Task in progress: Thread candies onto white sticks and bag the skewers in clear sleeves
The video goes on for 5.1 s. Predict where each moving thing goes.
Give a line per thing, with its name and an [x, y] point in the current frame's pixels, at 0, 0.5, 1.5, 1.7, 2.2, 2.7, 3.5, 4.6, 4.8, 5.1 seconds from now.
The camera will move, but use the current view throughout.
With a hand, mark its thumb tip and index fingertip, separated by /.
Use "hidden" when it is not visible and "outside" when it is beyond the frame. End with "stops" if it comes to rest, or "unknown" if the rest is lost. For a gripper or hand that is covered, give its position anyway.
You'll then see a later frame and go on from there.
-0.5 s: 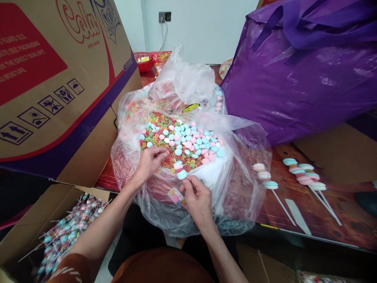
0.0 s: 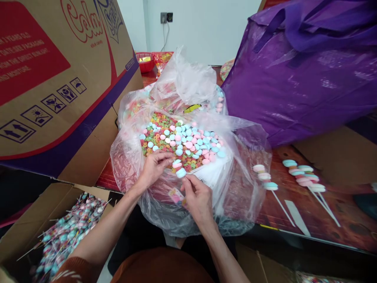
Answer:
candy skewer on white stick: [181, 173] [181, 173] [180, 173] [189, 174] [192, 174] [200, 175] [198, 177] [184, 176] [184, 176] [181, 174]
pale pink round candy: hidden hidden hidden hidden hidden [183, 157] hidden [175, 156] [177, 157] [177, 159]
left hand: [174, 160]/[176, 158] [172, 158]/[173, 155] [174, 157]/[173, 155] [172, 156]/[178, 158] [183, 157]/[185, 159] [183, 156]/[185, 160] [186, 166]/[190, 165] [177, 157]/[177, 150] [177, 159]/[179, 152] [176, 160]/[180, 155]
right hand: [184, 179]/[181, 187] [185, 179]/[181, 187] [183, 179]/[181, 187] [192, 179]/[190, 188] [195, 179]/[192, 188] [201, 181]/[199, 191] [200, 183]/[197, 191] [188, 183]/[185, 190] [186, 182]/[184, 190] [184, 179]/[182, 187]

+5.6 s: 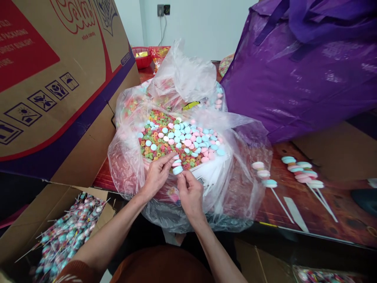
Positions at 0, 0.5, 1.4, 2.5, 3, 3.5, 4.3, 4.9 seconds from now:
candy skewer on white stick: [178, 170] [191, 175] [289, 179] stops
white skewer stick: hidden hidden hidden hidden [229, 180] [206, 180] [181, 169] [176, 170]
blue round candy: hidden hidden [154, 147] [172, 146] [172, 149] [176, 148] [170, 152] [171, 160]
left hand: [174, 159]/[178, 153] [176, 159]/[175, 152] [155, 149]/[156, 145] [173, 150]/[173, 149] [170, 150]/[173, 150] [176, 151]/[179, 151] [174, 155]/[172, 148] [170, 162]/[174, 156]
right hand: [180, 174]/[178, 183] [201, 185]/[193, 185] [252, 180]/[247, 174] [204, 176]/[197, 178] [222, 177]/[221, 179] [213, 186]/[204, 183] [186, 175]/[178, 174] [179, 173]/[173, 179]

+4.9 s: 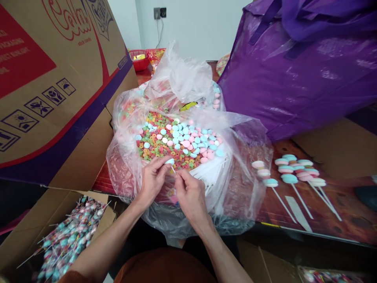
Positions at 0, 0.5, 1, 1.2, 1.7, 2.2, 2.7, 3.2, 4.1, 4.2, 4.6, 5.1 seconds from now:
white skewer stick: [175, 172] [187, 172] [186, 173] [185, 173] [184, 171] [182, 171] [182, 175] [189, 175] [184, 172] [184, 172] [181, 172] [181, 168]
blue round candy: [170, 162] [184, 168] [184, 169] [184, 170] [181, 167] [180, 167] [179, 171] [187, 170] [182, 168] stops
left hand: [169, 164]/[172, 158] [171, 156]/[177, 153] [173, 157]/[178, 156] [176, 160]/[179, 163] [177, 157]/[177, 156] [176, 159]/[175, 157] [173, 154]/[177, 153] [176, 156]/[178, 158] [179, 161]/[179, 162] [181, 161]/[179, 160] [176, 155]/[178, 155] [184, 162]/[180, 156]
right hand: [177, 175]/[172, 181] [190, 173]/[186, 178] [189, 177]/[184, 179] [189, 178]/[183, 179] [189, 176]/[182, 174] [187, 176]/[181, 179] [187, 179]/[182, 184] [196, 180]/[189, 183] [190, 177]/[183, 180] [190, 176]/[183, 179] [186, 177]/[180, 178] [180, 170]/[177, 176]

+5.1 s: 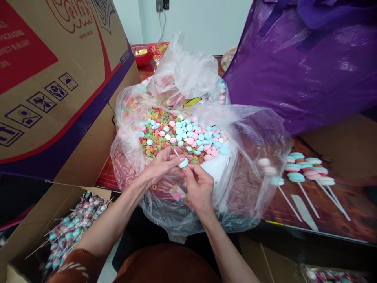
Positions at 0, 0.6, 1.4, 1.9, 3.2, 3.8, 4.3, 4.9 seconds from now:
white skewer stick: [184, 165] [194, 168] [191, 168] [190, 168] [189, 168] [188, 168] [184, 168] [183, 167]
blue round candy: [183, 163] [192, 166] [189, 166] [189, 166] [188, 165] [187, 165] [183, 165] [182, 164]
pink round candy: hidden hidden hidden hidden [172, 124] [172, 149] [173, 151] [175, 153]
left hand: [188, 158]/[183, 153] [176, 165]/[179, 165] [173, 139]/[175, 134] [172, 140]/[172, 141] [175, 126]/[176, 125] [178, 151]/[176, 148] [177, 154]/[174, 146] [175, 155]/[177, 150]
right hand: [184, 166]/[181, 173] [194, 172]/[192, 175] [191, 172]/[188, 174] [191, 172]/[188, 174] [191, 172]/[187, 175] [192, 174]/[187, 173] [188, 174]/[183, 175] [185, 172]/[184, 181]

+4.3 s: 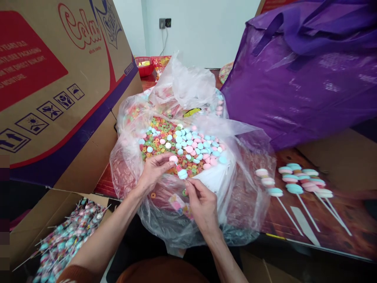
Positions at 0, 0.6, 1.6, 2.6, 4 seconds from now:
pink round candy: [173, 160] [175, 162] [181, 166] [179, 165] [176, 165]
left hand: [177, 163]/[174, 155] [175, 163]/[177, 158] [169, 153]/[173, 152] [174, 155]/[175, 157] [176, 158]/[174, 155]

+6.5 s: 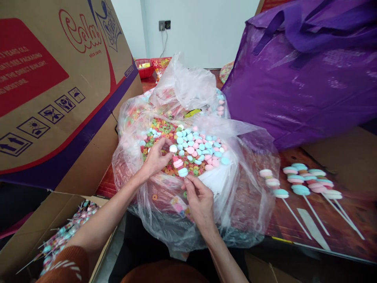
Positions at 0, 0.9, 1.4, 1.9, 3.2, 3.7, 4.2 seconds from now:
white skewer stick: [183, 173] [182, 176] [180, 176] [179, 169] [288, 188] stops
blue round candy: [183, 172] [182, 175] [179, 175] [178, 169] hidden [286, 186] [286, 186]
pink round candy: [178, 164] [177, 167] [175, 168] [175, 164] hidden hidden [279, 177]
white round candy: [173, 149] [172, 158] [174, 162] [174, 160] hidden hidden [273, 170]
left hand: [172, 153]/[173, 147] [169, 163]/[173, 156] [168, 164]/[178, 159] [168, 165]/[177, 157] [181, 168]/[174, 148] [157, 165]/[156, 158] [149, 152]/[152, 149]
right hand: [187, 180]/[182, 182] [185, 183]/[180, 186] [181, 181]/[178, 188] [179, 174]/[177, 180] [241, 193]/[228, 185] [289, 186]/[289, 181] [226, 180]/[220, 177]

